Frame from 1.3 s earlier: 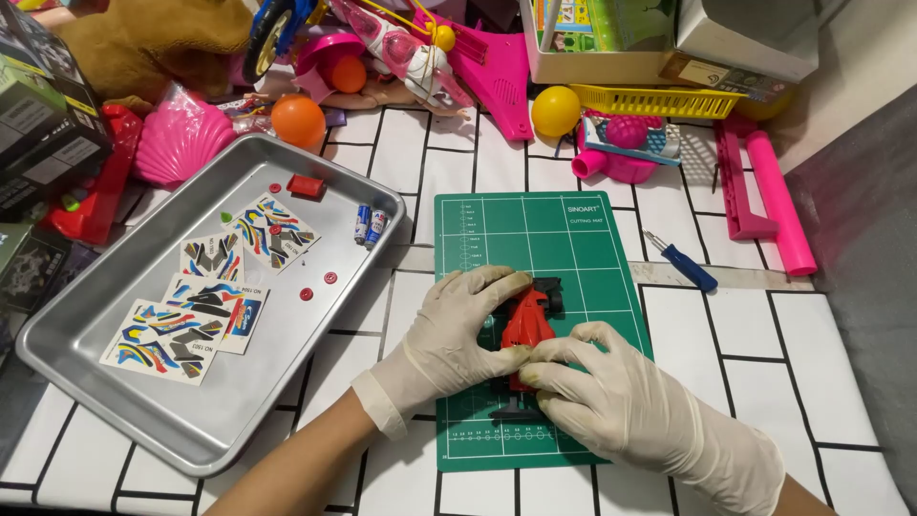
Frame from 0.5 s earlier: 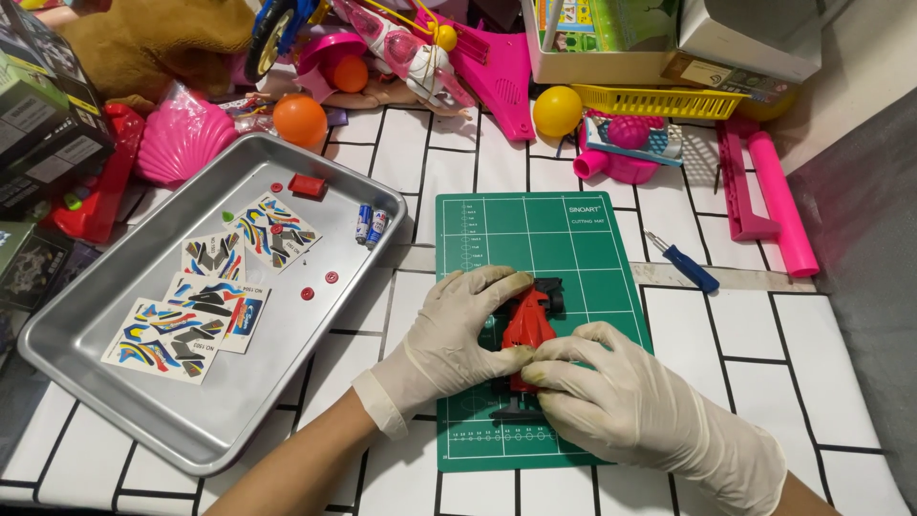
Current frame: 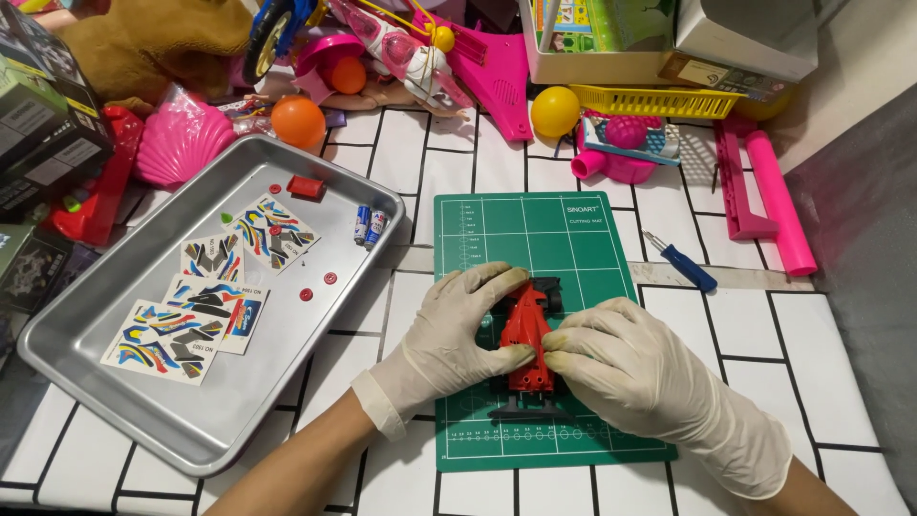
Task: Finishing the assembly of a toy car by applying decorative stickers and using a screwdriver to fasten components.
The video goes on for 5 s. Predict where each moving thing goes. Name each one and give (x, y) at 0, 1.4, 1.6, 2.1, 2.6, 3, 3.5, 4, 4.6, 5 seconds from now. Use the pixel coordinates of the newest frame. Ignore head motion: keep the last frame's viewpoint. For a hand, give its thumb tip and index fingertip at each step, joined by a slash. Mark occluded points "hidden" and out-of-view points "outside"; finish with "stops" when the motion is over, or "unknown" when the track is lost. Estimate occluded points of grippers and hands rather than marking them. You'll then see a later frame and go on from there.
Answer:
left hand: (528, 353)/(527, 276) (528, 346)/(521, 269) (526, 333)/(519, 266) (498, 301)/(502, 248) (480, 291)/(507, 259) (488, 283)/(505, 255) (315, 238)/(323, 194) (285, 202)/(294, 191) (319, 188)/(305, 175) (320, 191)/(300, 165)
right hand: (559, 353)/(552, 361) (556, 360)/(547, 365) (563, 355)/(552, 355) (566, 351)/(553, 342) (571, 351)/(557, 342) (571, 352)/(557, 343) (578, 337)/(565, 331) (579, 335)/(567, 328) (581, 323)/(573, 321) (582, 321)/(574, 321)

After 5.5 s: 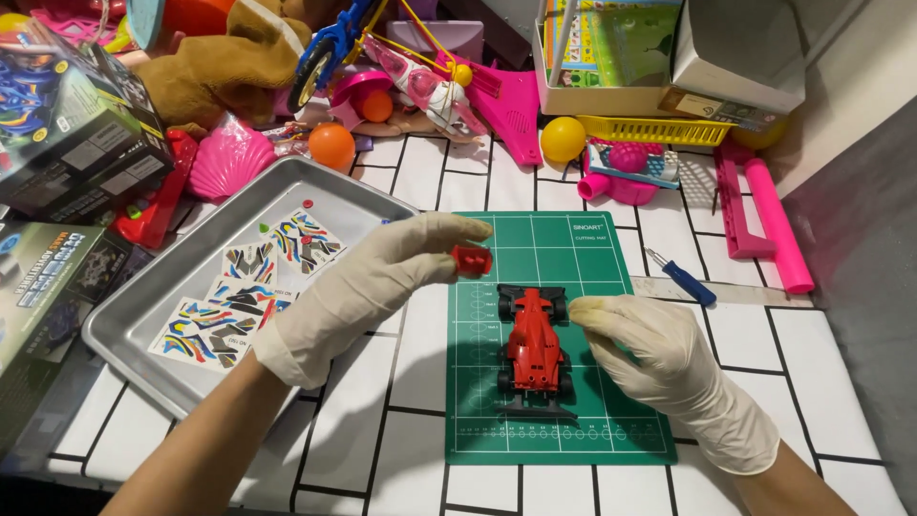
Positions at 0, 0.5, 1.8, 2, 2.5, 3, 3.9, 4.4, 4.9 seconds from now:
red plastic spoiler piece: (471, 259) (537, 304) (543, 371) stops
left hand: (460, 260)/(487, 227) (541, 316)/(539, 292) (529, 375)/(538, 361) (524, 381)/(537, 369) (523, 386)/(533, 374) (521, 392)/(530, 376) (519, 376)/(526, 378) stops
right hand: (581, 325)/(574, 321) (576, 337)/(581, 309) (561, 381)/(558, 371) (558, 388)/(555, 377) (556, 389)/(553, 380) (552, 385)/(550, 378) (549, 388)/(548, 372) (549, 385)/(551, 377) (550, 385)/(552, 378)

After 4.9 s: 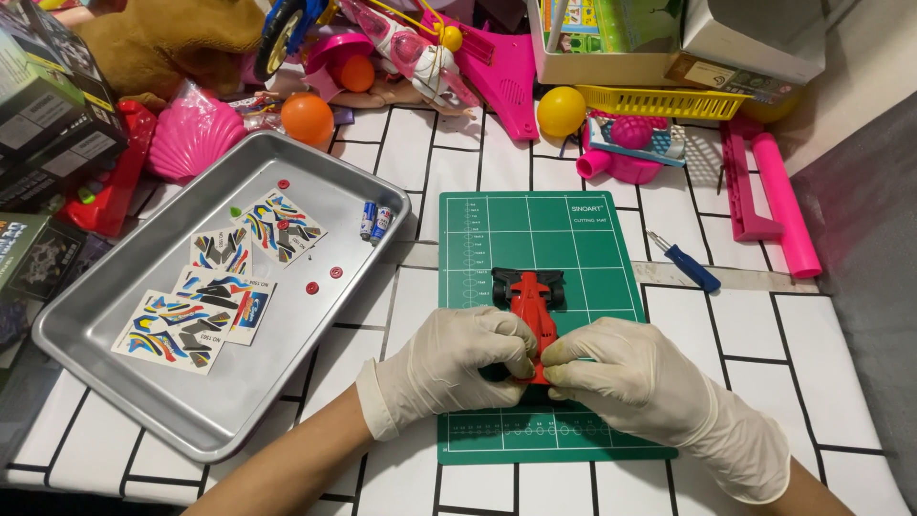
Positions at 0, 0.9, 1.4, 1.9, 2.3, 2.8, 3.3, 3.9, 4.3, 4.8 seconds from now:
red and black toy car: (536, 330) (536, 329) (534, 329) (534, 328) (534, 328) (535, 328) (536, 326) (531, 300) stops
red plastic spoiler piece: (537, 374) (535, 374) (535, 375) (536, 375) (536, 375) (535, 375) (535, 374) (530, 330) stops
left hand: (516, 370)/(516, 380) (515, 373)/(508, 381) (516, 373)/(509, 380) (517, 376)/(506, 380) (515, 374)/(506, 379) (515, 370)/(506, 378) (522, 375)/(526, 371) (515, 346)/(528, 292) (493, 332)/(523, 284) (494, 294)/(513, 274)
right hand: (548, 383)/(551, 377) (545, 380)/(557, 381) (547, 382)/(555, 382) (545, 385)/(553, 383) (545, 383)/(555, 382) (544, 382)/(554, 383) (546, 382)/(549, 374) (552, 354)/(547, 331) (567, 336)/(553, 322) (586, 303)/(577, 302)

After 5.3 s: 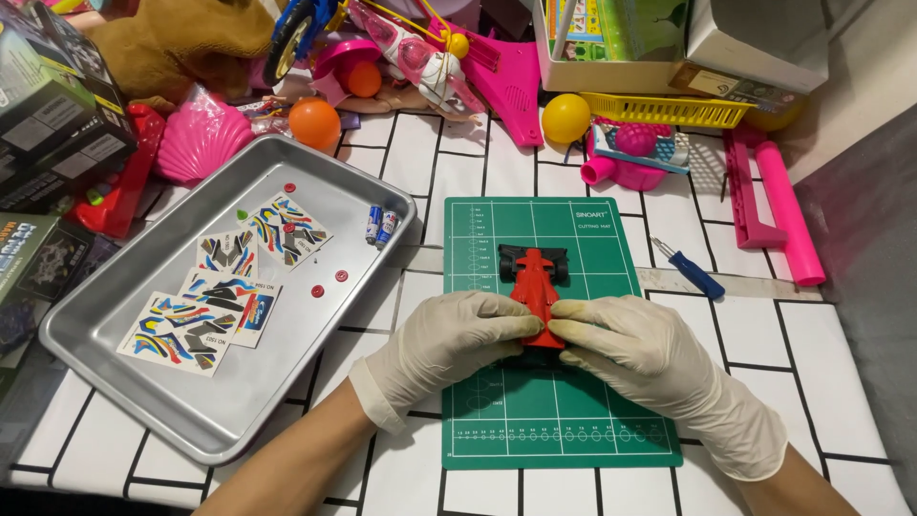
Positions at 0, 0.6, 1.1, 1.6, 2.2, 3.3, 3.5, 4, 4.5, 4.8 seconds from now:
small red roller wheel: (318, 291) (318, 291) (318, 291) (318, 291) (318, 291) hidden hidden hidden (497, 356) (501, 365)
left hand: (517, 345)/(536, 322) (522, 342)/(530, 327) (520, 341)/(531, 327) (523, 361)/(535, 297) (509, 307)/(521, 281) (328, 301)/(334, 292) (321, 296)/(336, 280) (444, 335)/(450, 326) (496, 362)/(501, 344) (504, 376)/(508, 356)
right hand: (555, 341)/(555, 327) (554, 340)/(554, 331) (555, 343)/(553, 332) (561, 345)/(568, 318) (584, 319)/(581, 315) (590, 321)/(580, 319) (589, 323)/(579, 321) (587, 323)/(579, 319) (584, 327)/(576, 323) (580, 327)/(572, 326)

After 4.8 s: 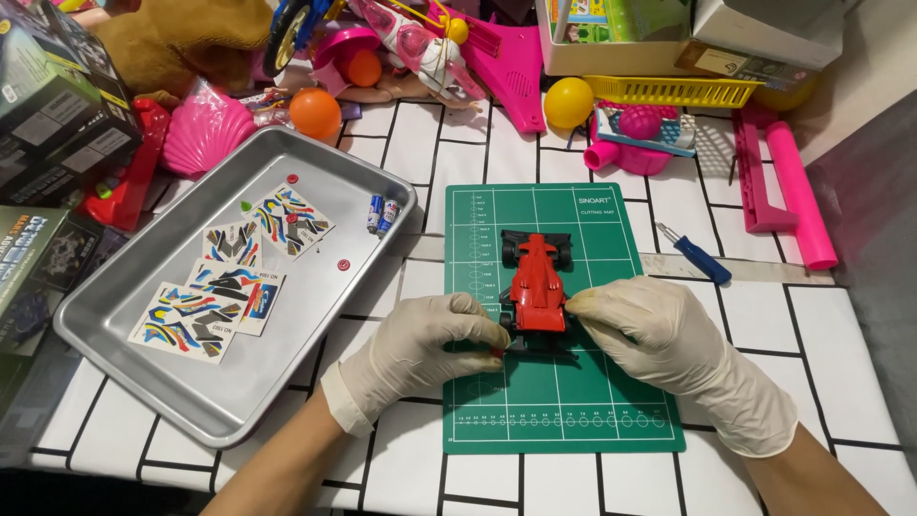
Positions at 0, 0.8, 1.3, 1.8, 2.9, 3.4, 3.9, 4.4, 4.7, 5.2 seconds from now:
small red roller wheel: (342, 264) (342, 264) (342, 264) (342, 264) hidden (495, 303) (556, 322) (563, 329) (579, 339) (577, 355)
left hand: (502, 363)/(505, 343) (498, 360)/(510, 344) (495, 363)/(510, 347) (499, 358)/(511, 344) (343, 266)/(355, 259) (494, 301)/(497, 244) (557, 322)/(561, 268) (559, 328)/(565, 280) (550, 296)/(558, 265) (542, 374)/(562, 293)
right hand: (578, 313)/(570, 312) (579, 314)/(571, 312) (581, 313)/(572, 312) (579, 315)/(573, 314) (585, 311)/(575, 308) (572, 323)/(571, 297) (559, 327)/(574, 287) (562, 326)/(563, 298) (577, 342)/(572, 325) (574, 364)/(588, 358)

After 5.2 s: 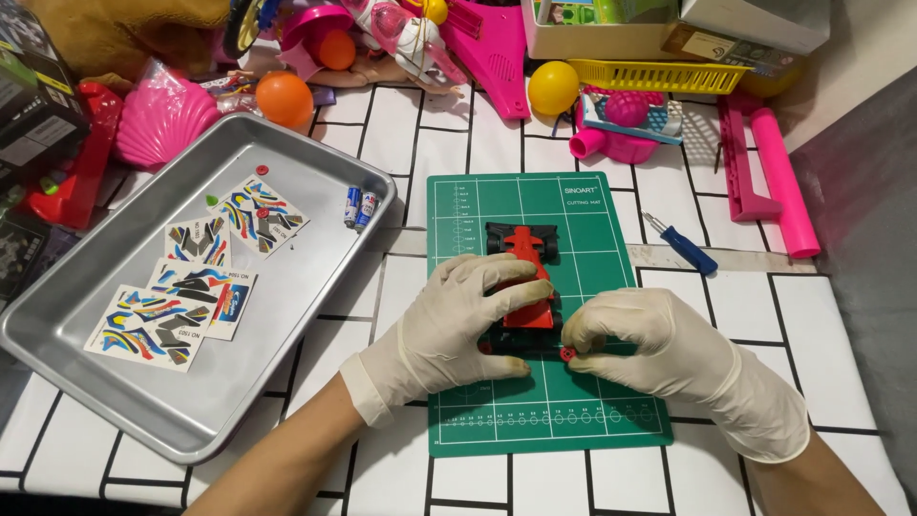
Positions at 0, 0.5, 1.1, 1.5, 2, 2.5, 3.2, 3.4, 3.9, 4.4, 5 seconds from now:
small red roller wheel: (262, 212) (262, 212) (262, 212) hidden hidden hidden hidden (567, 298) (592, 277) (562, 219) (555, 224)
left hand: (531, 372)/(551, 289) (528, 362)/(549, 282) (539, 368)/(550, 271) (350, 150)/(344, 110) (255, 212)/(260, 195) (250, 199)/(262, 182) (522, 271)/(526, 240) (560, 287)/(567, 261) (550, 261)/(550, 225) (535, 292)/(541, 271) (537, 292)/(535, 278)
right hand: (565, 362)/(579, 356) (563, 360)/(566, 355) (566, 365)/(560, 351) (579, 312)/(579, 299) (577, 312)/(577, 296) (580, 310)/(579, 297) (568, 307)/(588, 281) (562, 319)/(594, 290) (582, 281)/(602, 269) (563, 225)/(566, 203) (560, 233)/(558, 217)

